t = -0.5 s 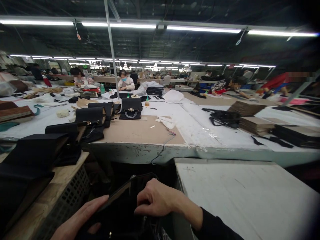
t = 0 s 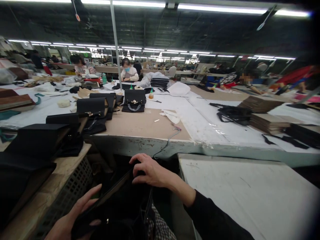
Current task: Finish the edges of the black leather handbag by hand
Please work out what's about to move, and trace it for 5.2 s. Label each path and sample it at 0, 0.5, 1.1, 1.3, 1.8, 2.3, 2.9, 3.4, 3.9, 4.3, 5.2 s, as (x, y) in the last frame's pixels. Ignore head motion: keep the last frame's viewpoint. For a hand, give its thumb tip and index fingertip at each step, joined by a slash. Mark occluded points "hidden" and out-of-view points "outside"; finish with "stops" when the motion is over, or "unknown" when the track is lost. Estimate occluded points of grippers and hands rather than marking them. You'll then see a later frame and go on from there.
black leather handbag: (119, 208) (107, 213) (110, 218) (111, 222) (113, 219) (112, 219) (111, 217) (113, 217) (114, 216) (114, 215) (111, 220)
left hand: (97, 214)/(99, 189) (82, 206)/(88, 202) (91, 215)/(86, 219) (93, 218)/(86, 220) (93, 219)/(87, 222) (94, 214)/(89, 217) (93, 197)/(95, 204) (102, 202)/(96, 207) (102, 195)/(104, 201) (100, 195)/(95, 212) (85, 203)/(79, 219)
right hand: (133, 186)/(134, 179) (121, 174)/(122, 174) (120, 177)/(121, 178) (121, 179)/(123, 179) (122, 179)/(123, 180) (122, 178)/(125, 179) (125, 176)/(127, 178) stops

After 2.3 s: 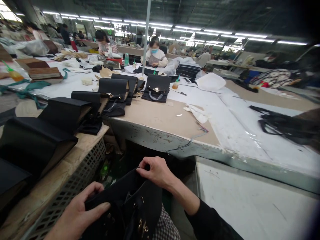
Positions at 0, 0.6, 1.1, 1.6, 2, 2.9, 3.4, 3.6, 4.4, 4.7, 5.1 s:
black leather handbag: (126, 209) (127, 208) (128, 207) (129, 207) (129, 206) (125, 208) (127, 204) (128, 207) (133, 205) (136, 203) (137, 200)
left hand: (110, 199)/(104, 198) (111, 184)/(111, 189) (119, 189)/(111, 191) (119, 183)/(120, 189) (117, 182)/(111, 197) (102, 186)/(96, 198) (104, 186)/(108, 185) (109, 184)/(113, 177) (118, 186)/(115, 183) (139, 176)/(139, 174) (142, 174)/(143, 174)
right hand: (139, 169)/(141, 171) (142, 168)/(144, 171) (141, 169)/(143, 171) (142, 169)/(145, 171) (140, 169)/(143, 170) (141, 169)/(144, 171) (143, 169)/(146, 170) (145, 169)/(148, 171) (145, 171)/(149, 173) (145, 172)/(147, 173) (149, 176)/(152, 175)

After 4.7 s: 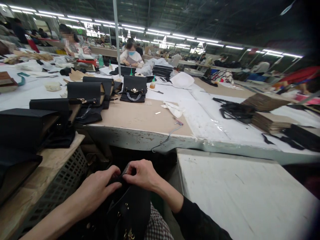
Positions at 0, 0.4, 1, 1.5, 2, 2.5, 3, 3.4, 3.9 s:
black leather handbag: (118, 212) (118, 208) (119, 202) (118, 202) (118, 202) (107, 205) (143, 233) (139, 212) (141, 213)
left hand: (118, 182)/(119, 180) (122, 179)/(123, 179) (124, 180)/(128, 176) (123, 180)/(130, 173) (128, 168)/(125, 175) (127, 170)/(122, 170) (97, 204)/(92, 202) (108, 179)/(111, 178) (122, 185)/(130, 173)
right hand: (125, 176)/(128, 177) (130, 180)/(133, 177) (134, 172)/(135, 170) (131, 169)/(133, 168) (131, 165)/(134, 161) (121, 206)/(124, 209) (202, 197)/(201, 215) (177, 213)/(161, 184) (177, 220)/(163, 204)

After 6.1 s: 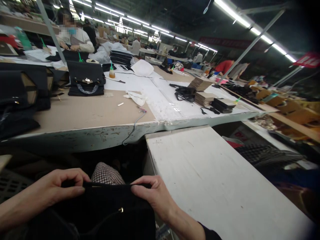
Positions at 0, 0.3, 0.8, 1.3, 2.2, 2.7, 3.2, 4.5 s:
black leather handbag: (100, 215) (102, 214) (99, 214) (100, 217) (111, 218) (114, 216) (117, 213) (111, 213)
left hand: (88, 187)/(77, 194) (86, 188)/(78, 193) (87, 186)/(80, 190) (88, 185)/(79, 190) (76, 201)/(79, 193) (81, 196)/(78, 193) (85, 187)/(86, 189) (73, 189)/(76, 192)
right hand: (132, 188)/(130, 189) (130, 189)/(130, 196) (97, 190)/(108, 189) (97, 194)/(108, 192) (108, 189)/(95, 190) (89, 192)/(91, 191) (89, 188)/(97, 191) (83, 187)/(90, 190)

